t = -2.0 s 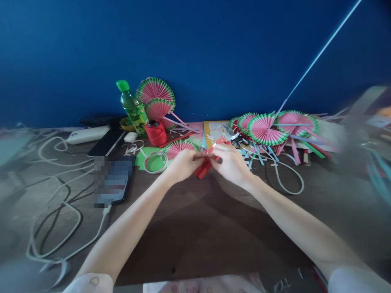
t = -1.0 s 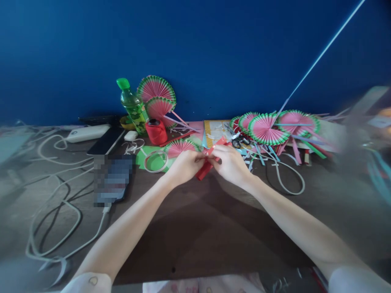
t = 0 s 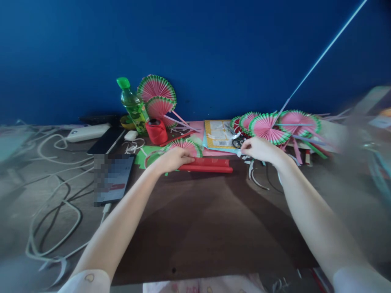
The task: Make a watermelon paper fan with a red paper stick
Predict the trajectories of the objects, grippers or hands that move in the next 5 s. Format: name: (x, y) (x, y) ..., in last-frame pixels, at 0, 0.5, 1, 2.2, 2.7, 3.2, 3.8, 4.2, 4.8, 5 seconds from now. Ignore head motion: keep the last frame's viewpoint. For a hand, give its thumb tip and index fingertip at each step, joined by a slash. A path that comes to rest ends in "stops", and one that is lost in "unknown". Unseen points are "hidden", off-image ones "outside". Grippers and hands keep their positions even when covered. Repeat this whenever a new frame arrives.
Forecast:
red paper sheet (rolled stick): (206, 165) (210, 169) (220, 178) (230, 183) (231, 183) (232, 182) (221, 179) (221, 179) (218, 174) (217, 176)
left hand: (195, 160)/(191, 165) (195, 162)/(195, 163) (204, 166)/(203, 168) (205, 164)/(204, 164) (203, 164)/(206, 165) (201, 164)/(205, 166) (195, 154)/(194, 156) (206, 162)/(206, 163) (201, 178)/(207, 176) (199, 178)/(204, 176)
right hand: (243, 152)/(241, 156) (234, 148)/(227, 149) (208, 169)/(209, 172) (209, 167)/(202, 169) (211, 167)/(203, 171) (212, 166)/(205, 170) (207, 157)/(200, 153) (221, 152)/(221, 154) (247, 149)/(242, 151) (248, 143)/(245, 144)

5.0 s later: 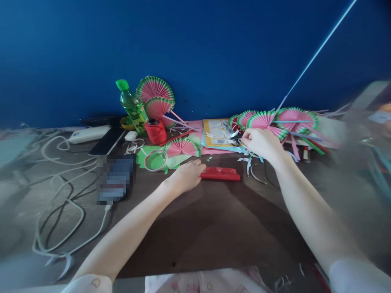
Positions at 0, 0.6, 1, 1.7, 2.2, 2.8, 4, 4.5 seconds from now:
red paper sheet (rolled stick): (214, 173) (203, 175) (202, 180) (204, 185) (201, 175) (202, 177) stops
left hand: (197, 175)/(203, 174) (195, 182)/(195, 179) (193, 189)/(193, 191) (192, 200)/(193, 201) (191, 179)/(192, 175) (192, 187)/(193, 190) (193, 190)/(195, 192) (192, 191)/(193, 192)
right hand: (244, 140)/(242, 142) (209, 176)/(206, 177) (212, 186)/(215, 189) (218, 201)/(221, 200) (213, 180)/(211, 179) (212, 185)/(215, 186) (213, 187)/(215, 188) (213, 188)/(213, 189)

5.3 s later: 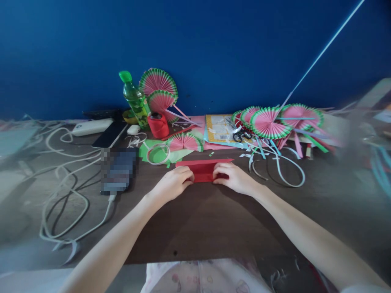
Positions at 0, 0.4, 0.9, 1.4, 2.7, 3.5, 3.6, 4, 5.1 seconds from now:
red paper sheet (rolled stick): (204, 171) (203, 168) (203, 168) (204, 166) (204, 164) stops
left hand: (192, 181)/(192, 184) (191, 176)/(192, 180) (191, 176)/(188, 179) (189, 172)/(190, 175) (190, 171)/(189, 173) stops
right hand: (212, 182)/(214, 181) (212, 176)/(214, 176) (212, 176)/(214, 177) (213, 171)/(214, 173) (212, 172)/(214, 172) (212, 171)/(216, 173) (212, 169)/(214, 173) (212, 167)/(216, 169) (213, 170)/(218, 171)

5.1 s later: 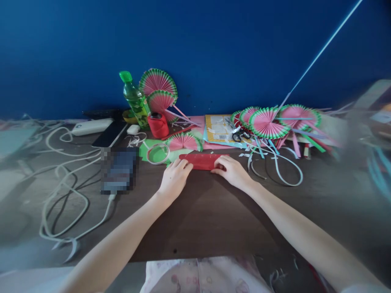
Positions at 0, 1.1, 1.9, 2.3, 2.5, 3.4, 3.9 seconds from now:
right hand: (212, 169)/(217, 170) (215, 168)/(218, 171) (217, 168)/(220, 170) (217, 167)/(220, 170) stops

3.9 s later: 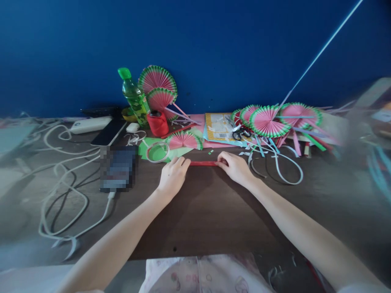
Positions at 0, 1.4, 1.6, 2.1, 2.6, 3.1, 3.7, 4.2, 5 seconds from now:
red paper sheet (rolled stick): (204, 164) (204, 164) (205, 164) (206, 164) (204, 165) (209, 125) (199, 122) (212, 130) (214, 129)
roll of double-sided tape: (158, 151) (158, 151) (158, 151) (158, 151) (158, 151) (158, 151) (176, 134) (196, 140) (194, 144)
left hand: (185, 165)/(186, 168) (195, 179)/(193, 165) (194, 178)/(192, 163) (192, 178)/(191, 164) (190, 177)/(187, 162) (175, 167)/(176, 160) (181, 141)/(178, 143) (205, 152)/(204, 142) (202, 152)/(203, 139)
right hand: (218, 162)/(220, 164) (202, 181)/(191, 167) (205, 177)/(195, 166) (232, 172)/(219, 162) (223, 165)/(217, 165) (231, 133)/(227, 133) (214, 129)/(208, 126) (209, 137)/(201, 131) (203, 145)/(195, 144)

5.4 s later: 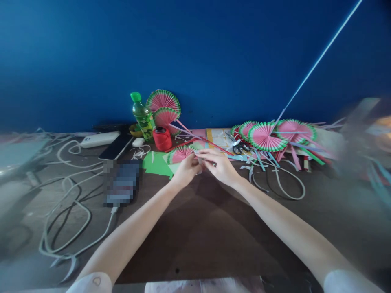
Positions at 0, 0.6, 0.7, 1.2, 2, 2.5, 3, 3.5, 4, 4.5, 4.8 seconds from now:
left hand: (205, 166)/(204, 158) (204, 167)/(202, 162) (204, 168)/(202, 163) (205, 167)/(203, 159) (203, 163)/(205, 161) (206, 166)/(208, 164) (207, 167)/(207, 166) (203, 165)/(202, 164) (201, 163)/(201, 162) stops
right hand: (205, 161)/(194, 157) (203, 163)/(194, 163) (204, 164)/(196, 164) (202, 164)/(195, 160) (205, 159)/(206, 160) (200, 161)/(204, 162) (209, 155)/(210, 159) (243, 156)/(241, 158) (227, 146)/(219, 146) (216, 152)/(212, 152) (203, 165)/(193, 159)

